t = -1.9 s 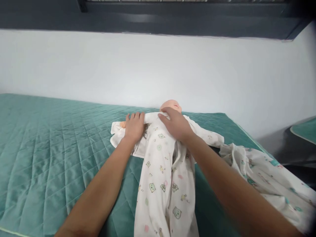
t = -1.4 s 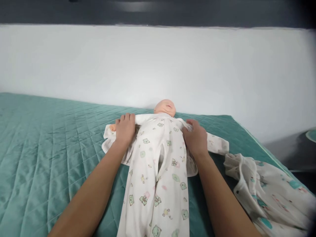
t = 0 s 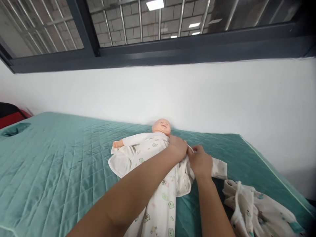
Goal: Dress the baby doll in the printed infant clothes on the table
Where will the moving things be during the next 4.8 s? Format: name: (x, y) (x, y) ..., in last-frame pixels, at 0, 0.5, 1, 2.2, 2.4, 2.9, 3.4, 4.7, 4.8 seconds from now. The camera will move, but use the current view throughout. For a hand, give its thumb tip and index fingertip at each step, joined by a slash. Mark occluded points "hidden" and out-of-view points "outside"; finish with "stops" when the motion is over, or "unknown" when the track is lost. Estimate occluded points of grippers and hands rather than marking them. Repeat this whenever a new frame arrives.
baby doll: (158, 144) (151, 139) (152, 144) (159, 143) stops
bear-print baby pants: (160, 194) (160, 194) (160, 194) (142, 192) (141, 192) (140, 194) (136, 221) (141, 225) (140, 226)
left hand: (182, 151)/(183, 143) (172, 140)/(176, 137) (174, 144)/(176, 142) (149, 150)/(146, 143) (149, 149)/(147, 140) (148, 152)/(144, 149) (141, 158)/(134, 165) (140, 159)/(141, 156) (139, 163)/(139, 162)
right hand: (189, 147)/(191, 151) (200, 147)/(204, 152) unknown

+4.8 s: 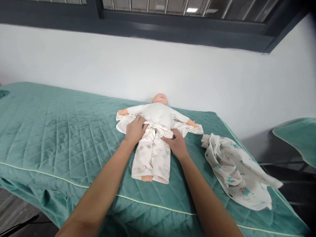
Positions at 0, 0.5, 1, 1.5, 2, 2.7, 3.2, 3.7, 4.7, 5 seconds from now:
baby doll: (159, 116) (159, 116) (159, 116) (159, 116) (159, 116) (159, 116) (159, 116) (159, 116) (156, 123) (159, 121)
bear-print baby pants: (153, 153) (152, 156) (150, 159) (152, 159) (153, 161) (151, 169) (149, 192) outside (109, 156) (109, 156)
left hand: (146, 123)/(145, 123) (142, 141)/(141, 144) (143, 140)/(143, 140) (150, 162)/(144, 152) (148, 159)/(143, 157) (145, 181)/(137, 175) (136, 209)/(131, 203) (111, 209)/(109, 197) (142, 137)/(140, 132) (154, 125)/(154, 126)
right hand: (162, 136)/(167, 135) (164, 139)/(167, 143) (162, 146)/(169, 156) (163, 146)/(167, 154) (151, 187)/(158, 166) (163, 181)/(163, 173) (157, 215)/(163, 209) (176, 229)/(172, 221) (154, 125)/(161, 114) (160, 103)/(171, 100)

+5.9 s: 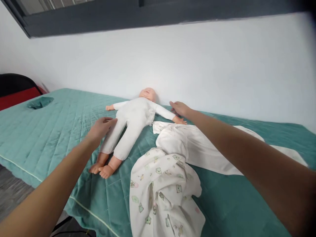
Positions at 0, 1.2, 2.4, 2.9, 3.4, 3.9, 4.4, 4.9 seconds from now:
bear-print baby pants: (164, 194) hidden outside outside outside stops
bear-print baby shirt: (200, 146) hidden outside hidden hidden hidden hidden hidden
teal-print baby shirt: (281, 153) (281, 153) (281, 153) (281, 153) (281, 153) outside (251, 172) (262, 188)

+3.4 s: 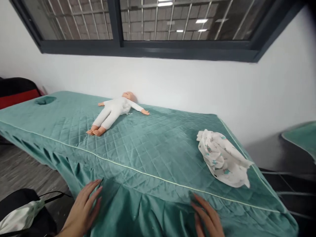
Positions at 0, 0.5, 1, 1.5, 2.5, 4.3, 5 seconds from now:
teal-print baby shirt: (225, 158) (226, 149) (174, 127) (177, 130) (174, 130) (174, 133) (182, 133)
teal-print baby pants: hidden hidden hidden hidden (200, 120) (221, 153) (225, 154)
left hand: (99, 198)/(104, 187) (169, 140)/(170, 136) (165, 121)/(164, 119) (169, 128)/(170, 122) (163, 121)/(163, 121) (164, 123)/(164, 124) (185, 91)/(190, 94)

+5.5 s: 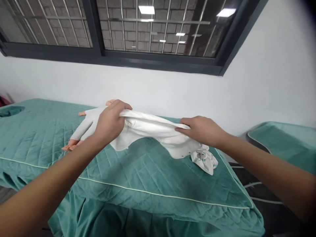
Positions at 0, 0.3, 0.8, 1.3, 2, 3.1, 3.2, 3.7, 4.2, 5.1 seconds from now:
teal-print baby shirt: (153, 133) (158, 140) (151, 155) (152, 158) (154, 144) (152, 145) (152, 144) (157, 144) (160, 146) (159, 146)
left hand: (121, 116)/(132, 111) (120, 119)/(126, 116) (142, 147)/(146, 144) (137, 138)/(140, 136) (145, 127)/(142, 121) (145, 128)/(142, 125) (145, 128)/(142, 124) (125, 131)/(128, 128) (120, 133)/(119, 134) (124, 127)/(124, 127)
right hand: (177, 128)/(181, 129) (185, 125)/(186, 129) (151, 146)/(150, 139) (152, 138)/(157, 132) (157, 130)/(162, 124) (153, 134)/(158, 129) (153, 136)/(159, 131) (144, 137)/(145, 131) (135, 124)/(140, 121) (137, 127)/(137, 121)

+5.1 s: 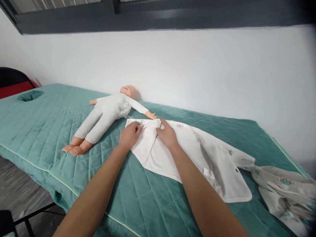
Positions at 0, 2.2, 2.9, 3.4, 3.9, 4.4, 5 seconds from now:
baby doll: (111, 109) (116, 101) (185, 140) (184, 140) (183, 142) (191, 146) (192, 146)
teal-print baby shirt: (185, 153) (180, 155) (180, 155) (177, 158) (162, 154) (165, 150) (163, 150)
left hand: (142, 126)/(140, 125) (102, 100)/(113, 109) (179, 140)/(179, 138) (159, 129)/(160, 128) (155, 124)/(154, 125) (146, 121)/(147, 120) (158, 126)/(158, 126)

